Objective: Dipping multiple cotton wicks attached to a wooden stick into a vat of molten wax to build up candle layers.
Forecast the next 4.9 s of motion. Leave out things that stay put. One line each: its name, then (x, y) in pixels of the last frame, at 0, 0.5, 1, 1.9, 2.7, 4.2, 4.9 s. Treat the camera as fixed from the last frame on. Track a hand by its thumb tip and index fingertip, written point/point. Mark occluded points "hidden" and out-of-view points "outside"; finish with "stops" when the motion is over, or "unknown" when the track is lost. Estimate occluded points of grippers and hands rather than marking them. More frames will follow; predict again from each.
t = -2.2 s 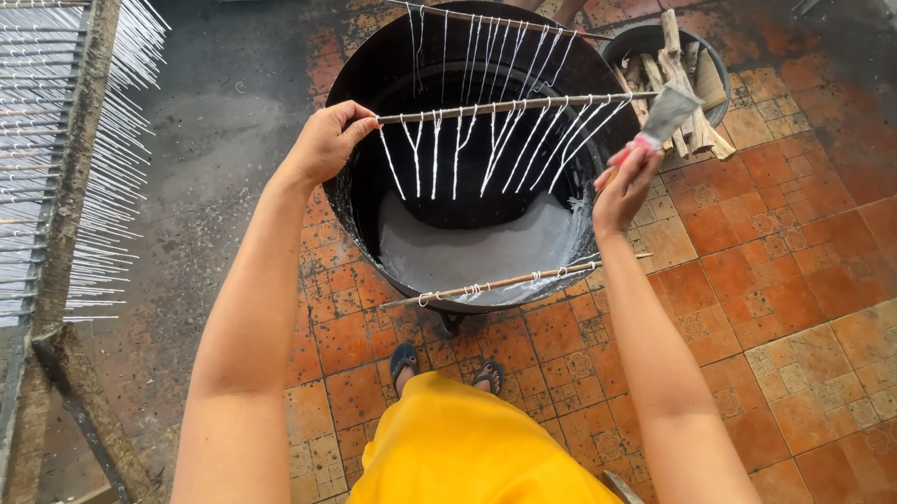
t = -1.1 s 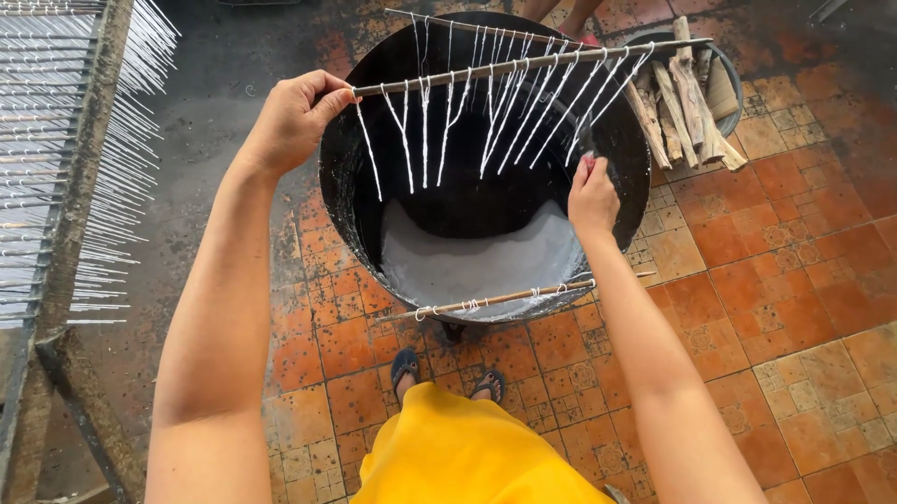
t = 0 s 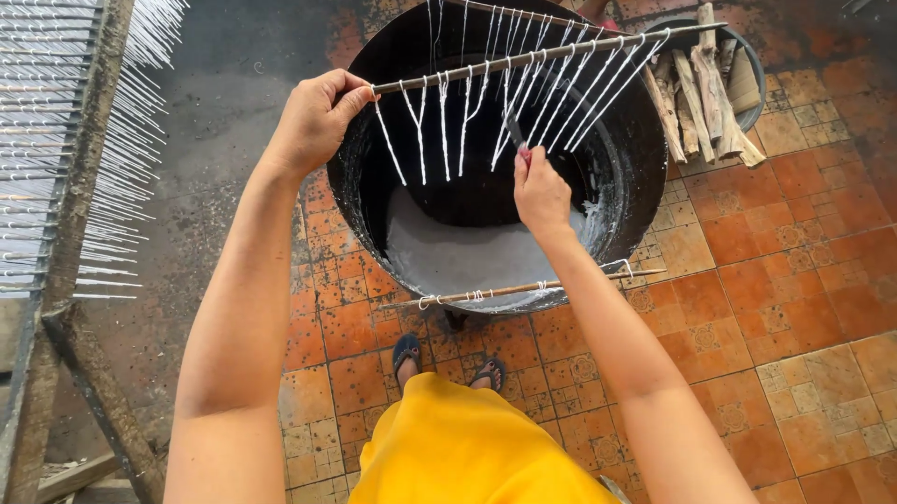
wooden stick with many wicks: (538, 56) (544, 48) (551, 56) (561, 61) (550, 67) (550, 101) (545, 110)
red-handled metal scraper: (521, 144) (511, 200) (510, 161) (490, 178) (451, 175) (467, 90) (456, 99)
left hand: (370, 91)/(374, 103) (371, 86)/(377, 100) (380, 93)/(386, 107) (392, 100)/(395, 113) (388, 107)/(393, 120) (394, 131)/(395, 143) (392, 139)/(395, 149)
right hand: (519, 159)/(529, 167) (514, 203)/(526, 216) (510, 177)/(523, 184) (492, 192)/(504, 199) (454, 191)/(467, 197) (472, 118)/(467, 112) (457, 133)/(455, 110)

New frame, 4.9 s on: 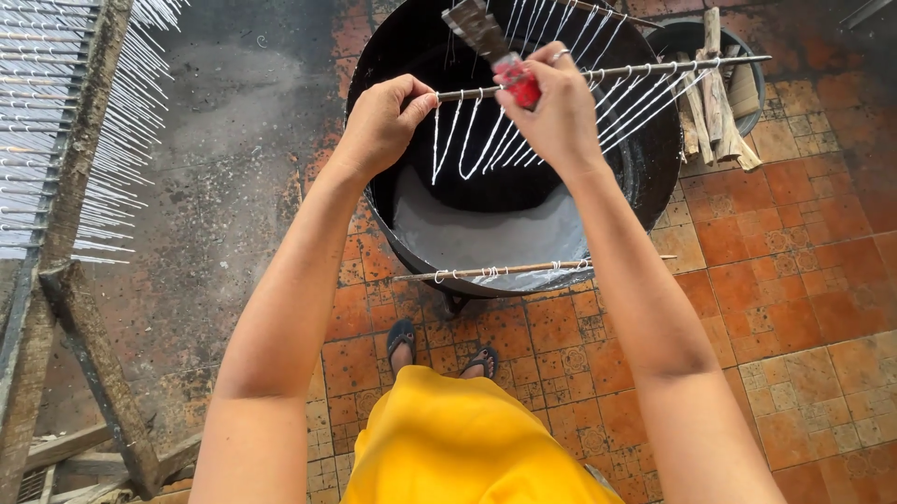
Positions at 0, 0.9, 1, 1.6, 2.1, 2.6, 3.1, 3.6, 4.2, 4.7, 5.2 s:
wooden stick with many wicks: (591, 76) (591, 60) (592, 58) (600, 43) (590, 50) (583, 44) (593, 24) (596, 7) (586, 20) (219, 186) outside
red-handled metal scraper: (502, 60) (506, 150) (498, 162) (497, 209) (566, 85) (554, 119) (450, 179) (487, 165) (523, 204) (617, 129) outside
left hand: (434, 98)/(435, 109) (423, 89)/(426, 100) (423, 87)/(426, 99) (423, 74)/(427, 87) (419, 79)/(422, 92) (418, 77)/(421, 88) (419, 60)/(422, 74) (423, 44)/(425, 60) (393, 64)/(394, 80) (16, 321)/(42, 345) outside
right hand: (499, 96)/(500, 72) (505, 164)/(517, 168) (499, 178)/(513, 182) (502, 212)/(515, 223) (528, 107)/(533, 78) (525, 131)/(526, 135) (452, 196)/(467, 194) (484, 185)/(498, 193) (527, 224)/(544, 228) (564, 122)/(585, 152) outside

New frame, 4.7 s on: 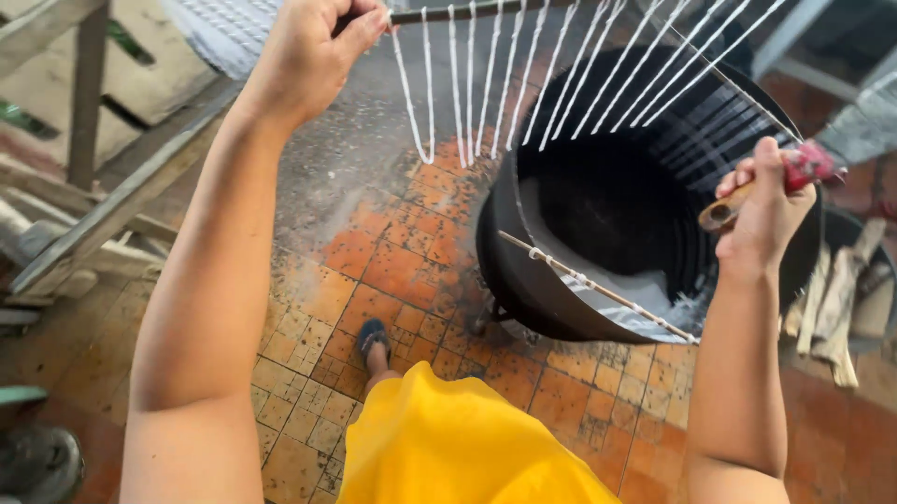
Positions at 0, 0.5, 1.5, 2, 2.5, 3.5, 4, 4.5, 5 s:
wooden stick with many wicks: (561, 3) outside outside (113, 23) (169, 19) (182, 6) (190, 7) stops
red-handled metal scraper: (810, 162) outside outside (234, 8) (252, 36) (237, 23) (147, 6) (159, 49) (219, 103)
left hand: (381, 18)/(376, 44) outside outside outside outside outside (124, 34)/(140, 25) (158, 52)/(160, 58) (215, 108)/(215, 109)
right hand: (767, 138)/(768, 171) outside outside (214, 10)/(220, 13) (231, 38)/(241, 44) (223, 26)/(227, 28) outside/(128, 12) (157, 38)/(184, 9) (180, 50)/(203, 17)

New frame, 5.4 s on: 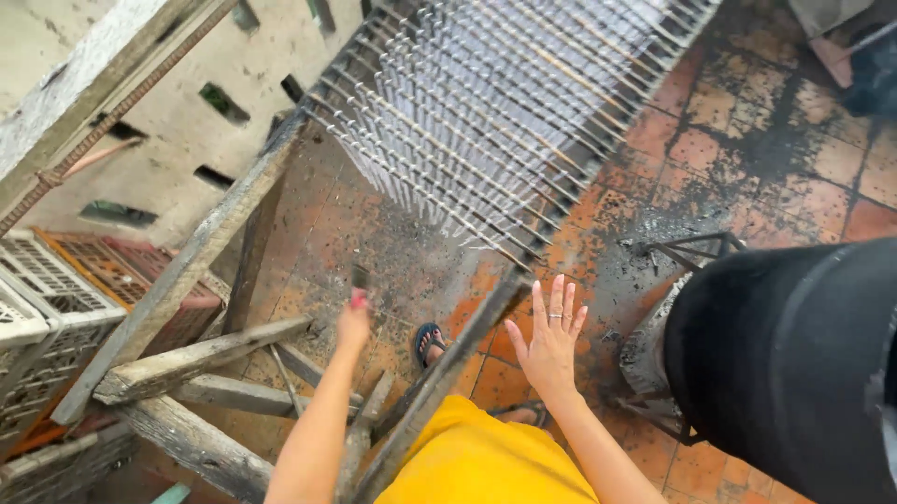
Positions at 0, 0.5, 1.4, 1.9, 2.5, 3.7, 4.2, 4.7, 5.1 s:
red-handled metal scraper: (359, 293) (859, 475) outside outside outside outside outside outside outside
left hand: (372, 298)/(367, 306) outside/(844, 501) outside outside (877, 353)/(871, 349) (869, 360)/(863, 356) outside outside outside
right hand: (506, 324)/(537, 285) outside/(794, 474) outside outside outside outside outside outside outside

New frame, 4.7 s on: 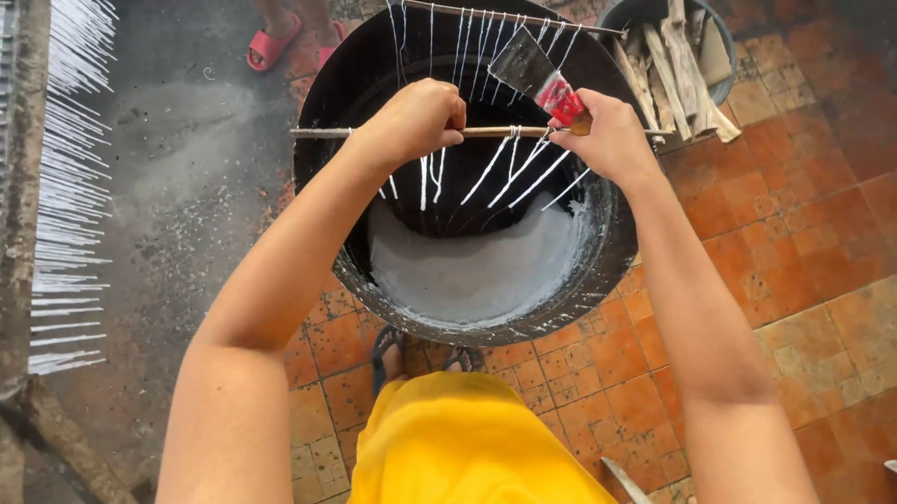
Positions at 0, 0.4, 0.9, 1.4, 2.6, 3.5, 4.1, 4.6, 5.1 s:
wooden stick with fewer, tangled wicks: (479, 132) (486, 161) (485, 176) (464, 182) (459, 188) (472, 193) (457, 195) stops
red-handled metal scraper: (547, 87) (578, 117) (564, 149) (544, 151) (541, 161) (546, 165) (544, 165) (549, 168) (552, 171)
left hand: (455, 138)/(457, 136) (472, 167)/(473, 162) (524, 187)/(521, 164) (506, 191)/(503, 179) (492, 197)/(488, 180) (471, 193)/(476, 190) (427, 195)/(432, 187) (407, 204)/(406, 196) (407, 201)/(408, 191)
right hand: (553, 137)/(559, 123) (579, 173)/(590, 155) (581, 207)/(588, 177) (558, 209)/(568, 180) (551, 216)/(559, 198) (556, 218)/(565, 198) (554, 219)/(564, 201) (559, 221)/(569, 202) (564, 225)/(575, 204)

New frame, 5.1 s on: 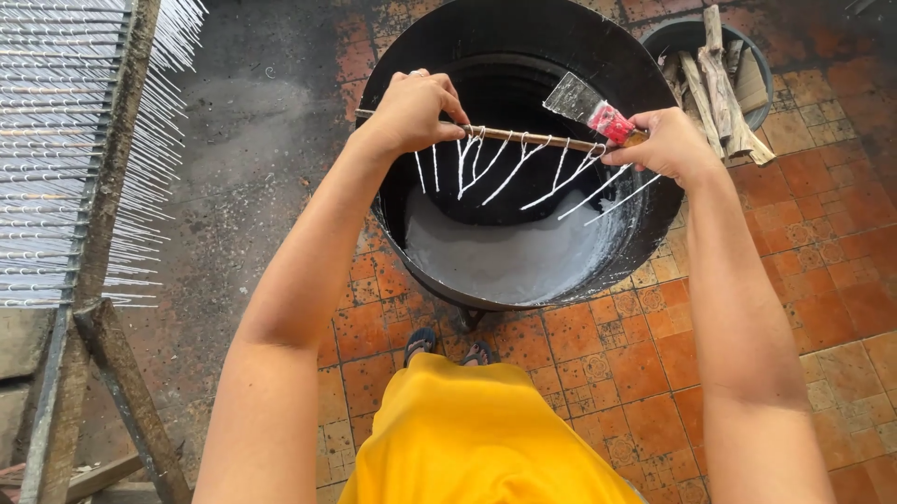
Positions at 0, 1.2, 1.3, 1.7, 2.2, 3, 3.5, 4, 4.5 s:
wooden stick with fewer, tangled wicks: (507, 134) (516, 136) (515, 138) (532, 138) (535, 140) (530, 132) (524, 132) stops
red-handled metal scraper: (596, 113) (602, 113) (605, 113) (609, 114) (603, 113) (660, 96) (653, 98) (654, 108) (652, 112)
left hand: (464, 136)/(465, 129) (407, 116)/(411, 115) (406, 124)/(412, 129) (417, 123)/(425, 126) (422, 125)/(430, 127) (408, 117)/(417, 121) (403, 118)/(411, 120) stops
right hand: (603, 162)/(613, 147) (610, 162)/(618, 147) (612, 165)/(622, 154) (616, 165)/(622, 143) (611, 158)/(620, 142) (650, 146)/(651, 139) (639, 144)/(647, 139) (639, 152)/(647, 146) (639, 153)/(645, 146)

